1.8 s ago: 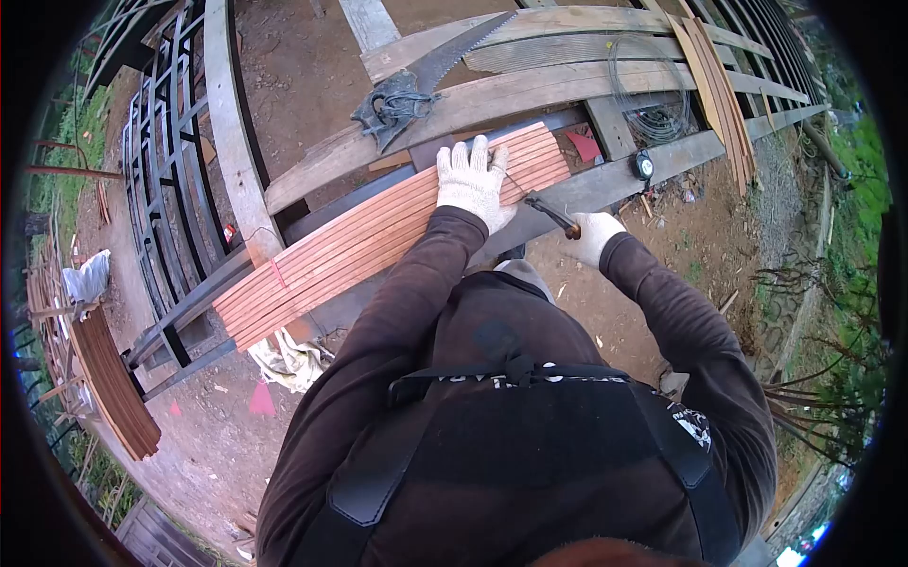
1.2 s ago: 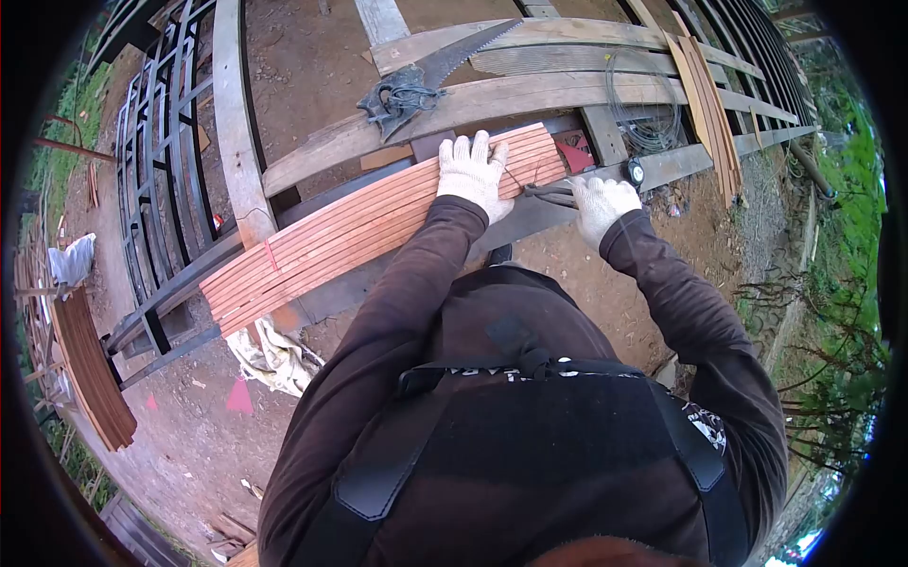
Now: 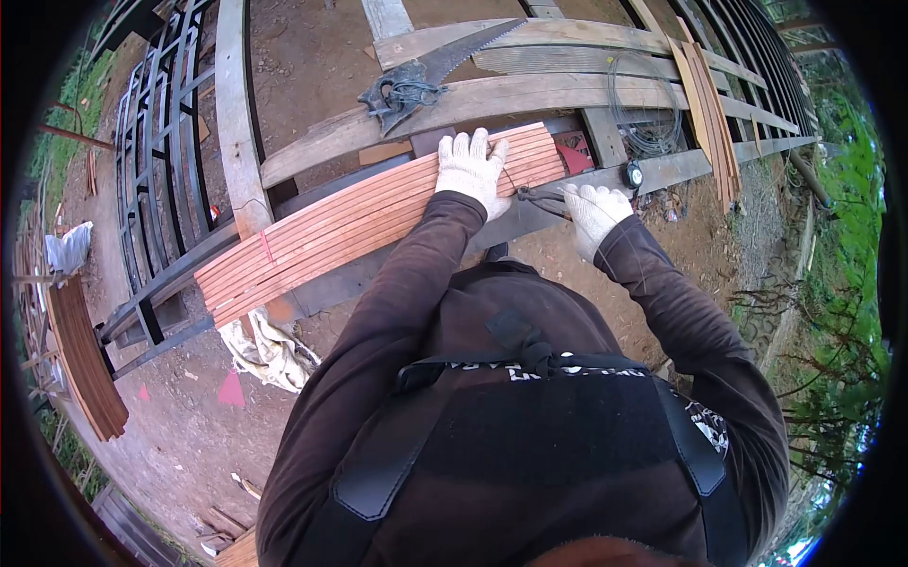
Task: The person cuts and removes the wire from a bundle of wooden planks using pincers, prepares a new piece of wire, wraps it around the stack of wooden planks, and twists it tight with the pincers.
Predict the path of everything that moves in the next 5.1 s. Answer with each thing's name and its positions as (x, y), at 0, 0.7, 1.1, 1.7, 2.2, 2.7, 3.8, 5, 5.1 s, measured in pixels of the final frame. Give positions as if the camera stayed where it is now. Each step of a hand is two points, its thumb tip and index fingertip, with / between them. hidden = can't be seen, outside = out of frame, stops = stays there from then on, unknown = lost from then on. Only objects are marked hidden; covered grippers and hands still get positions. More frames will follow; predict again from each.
metal pincers: (550, 203) (548, 220) (551, 206) (550, 203) (553, 201) (554, 212) (560, 221) (558, 199) (558, 194)
right hand: (577, 224)/(577, 202) (560, 235)/(559, 222) (573, 233)/(572, 200) (567, 220)/(565, 203) (596, 233)/(588, 189) (579, 248)/(578, 243) (570, 254)/(569, 253) (601, 224)/(595, 188) (600, 206)/(596, 180)

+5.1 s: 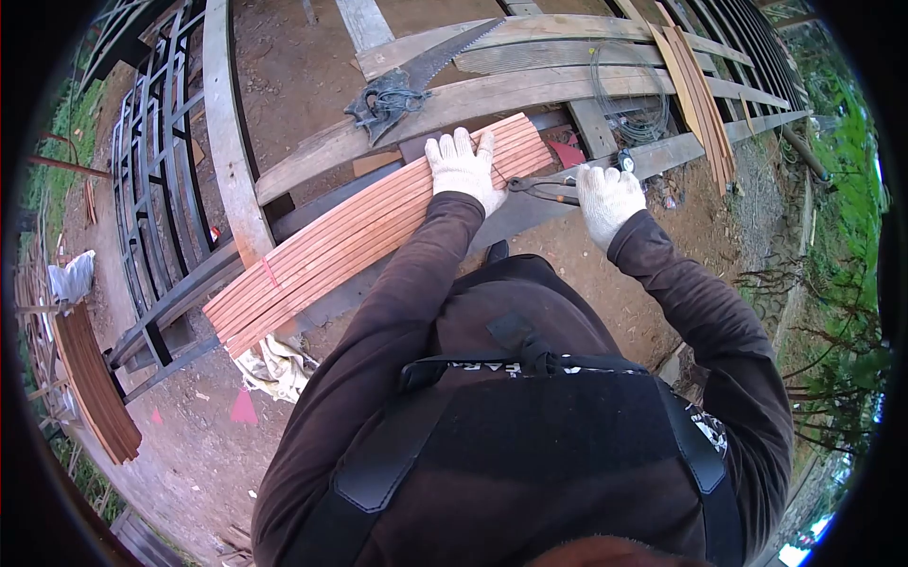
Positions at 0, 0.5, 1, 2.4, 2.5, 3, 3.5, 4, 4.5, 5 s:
metal pincers: (548, 189) (548, 225) (539, 229) (540, 208) (539, 211) (559, 187) (597, 157) (547, 205) (546, 199) (603, 267)
left hand: (502, 187)/(485, 132) (499, 187)/(485, 132) (500, 194)/(487, 133) (538, 162)/(533, 162) (530, 155)/(528, 156) (497, 211)/(493, 202) (477, 198)/(475, 190) (449, 223)/(444, 214) (441, 198)/(447, 195) (645, 213)/(636, 210)
right hand: (591, 196)/(585, 171) (559, 252)/(556, 254) (546, 272)/(545, 259) (565, 228)/(553, 217) (563, 237)/(547, 228) (578, 224)/(555, 192) (585, 191)/(587, 148) (576, 219)/(562, 191) (576, 216)/(573, 203) (609, 289)/(610, 287)

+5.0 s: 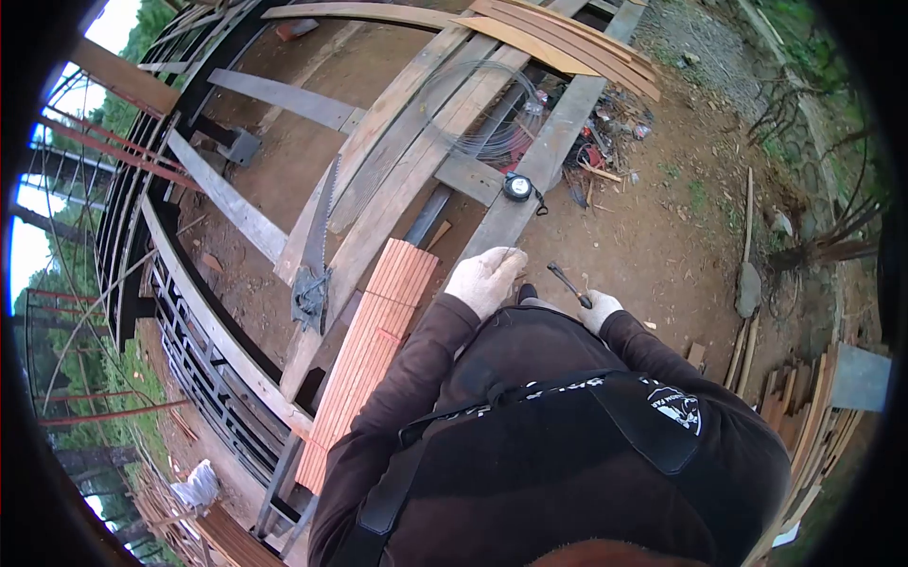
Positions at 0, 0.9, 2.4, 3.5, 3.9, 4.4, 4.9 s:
metal pincers: (572, 286) (679, 238) (611, 73) stops
coil of thin wire: (480, 109) (483, 103) (513, 101) (549, 42) (556, 54) (553, 66) (561, 68)
left hand: (518, 261)/(518, 256) (533, 145)/(512, 117) (603, 85)/(585, 65) (607, 42)/(600, 42) stops
right hand: (581, 310)/(585, 304) (674, 269)/(676, 262) unknown

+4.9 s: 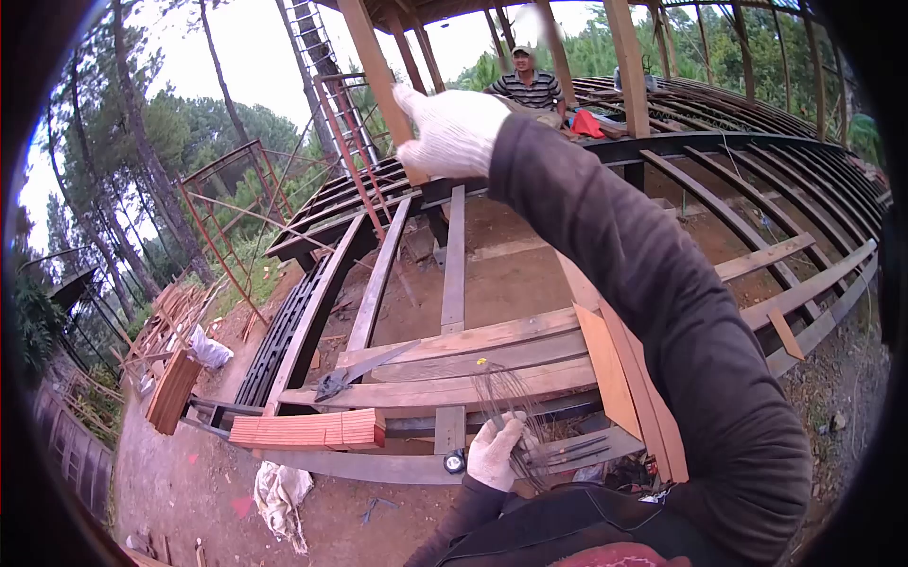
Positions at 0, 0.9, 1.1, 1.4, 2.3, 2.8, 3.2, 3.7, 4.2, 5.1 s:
coil of thin wire: (511, 418) (496, 374) (500, 353) (495, 355) (545, 370) (561, 355) (558, 370) (552, 397) (569, 384) (587, 314)
left hand: (515, 423)/(523, 419) (510, 374)/(513, 367) (487, 369)/(492, 363) (485, 368)/(487, 364) (568, 426)/(560, 396) (555, 399)/(558, 391) (546, 401)/(548, 398) (545, 418)/(549, 415) (479, 387)/(489, 388) (305, 400)/(318, 398)
right hand: (411, 146)/(406, 93) (537, 388)/(536, 384) (564, 364)/(561, 367) (559, 375)/(559, 376) (548, 353)/(534, 355) (545, 377)/(535, 373) (557, 382)/(551, 382) (545, 396)/(537, 398) (570, 364)/(560, 363) (640, 297)/(633, 300)

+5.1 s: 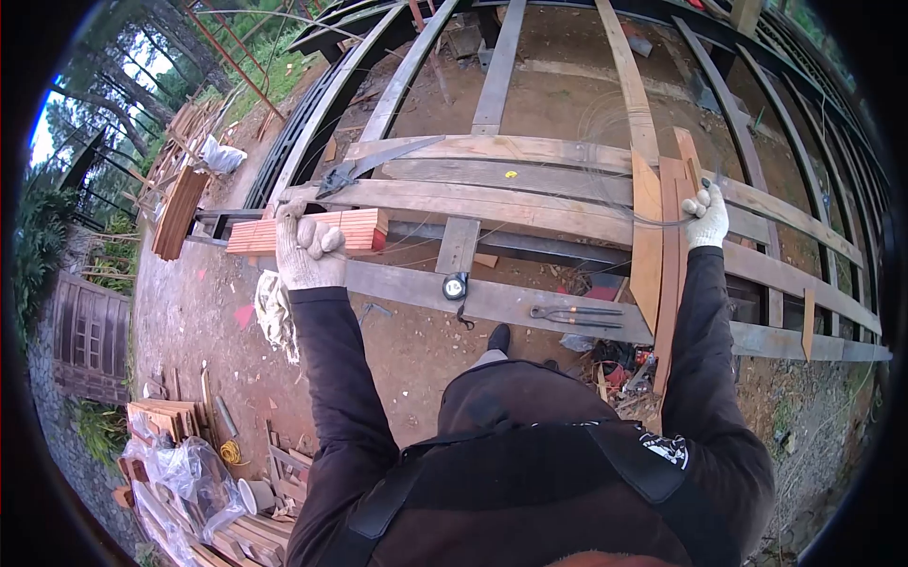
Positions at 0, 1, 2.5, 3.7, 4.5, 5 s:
metal pincers: (575, 316) (566, 317) (549, 281) (569, 304) (576, 306) (586, 327)
coil of thin wire: (645, 167) (625, 210) stops
length of thin wire: hidden hidden hidden (549, 234) (557, 232) (424, 275)
left hand: (279, 208)/(295, 206) (373, 158)/(395, 156) (350, 235)/(377, 215) (566, 254)/(565, 261) (571, 262)/(569, 266) (364, 154)/(380, 144)
right hand: (714, 183)/(706, 182) (574, 331)/(562, 307) (533, 293)/(538, 283) (568, 336)/(573, 324) (576, 332)/(583, 330) (583, 355)/(581, 331)

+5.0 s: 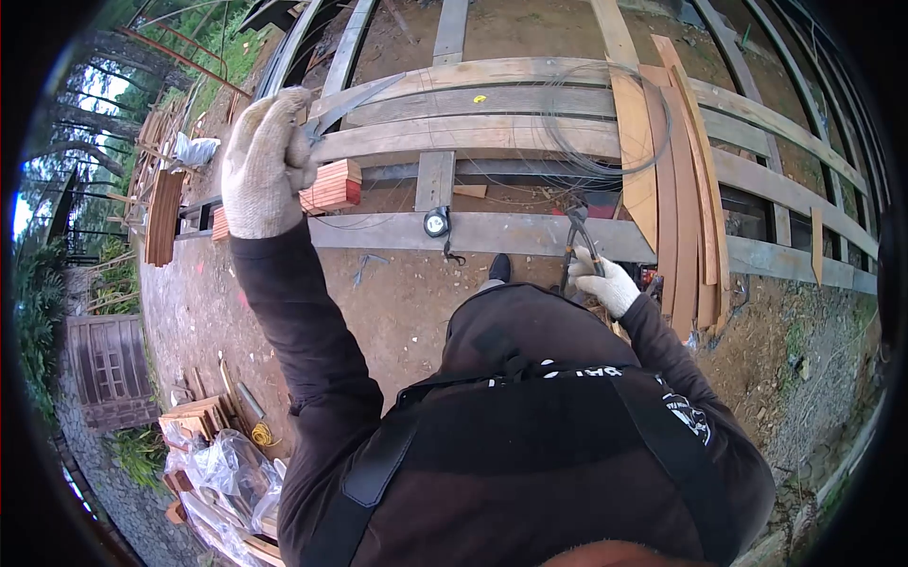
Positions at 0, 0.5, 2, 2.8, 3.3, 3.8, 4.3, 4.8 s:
metal pincers: (580, 248) (576, 155) (385, 246) (380, 293) (377, 269) (381, 243) (414, 272) (417, 282)
length of thin wire: (372, 215) (257, 249) (359, 385) (398, 319) (364, 378) (337, 364) (339, 372) hidden
left hand: (281, 105)/(300, 90) (132, 205)/(148, 174) (257, 438)/(261, 434) (380, 320)/(377, 305) (386, 323)/(385, 319) (388, 316)/(384, 312) (380, 316)/(371, 316) (381, 322)/(373, 325)
right hand: (580, 280)/(575, 254) (536, 186)/(545, 121) (414, 272)/(411, 270) (411, 320)/(410, 317) (400, 298)/(406, 297) (408, 250)/(381, 248) (436, 249)/(395, 257) (433, 254)/(405, 267)

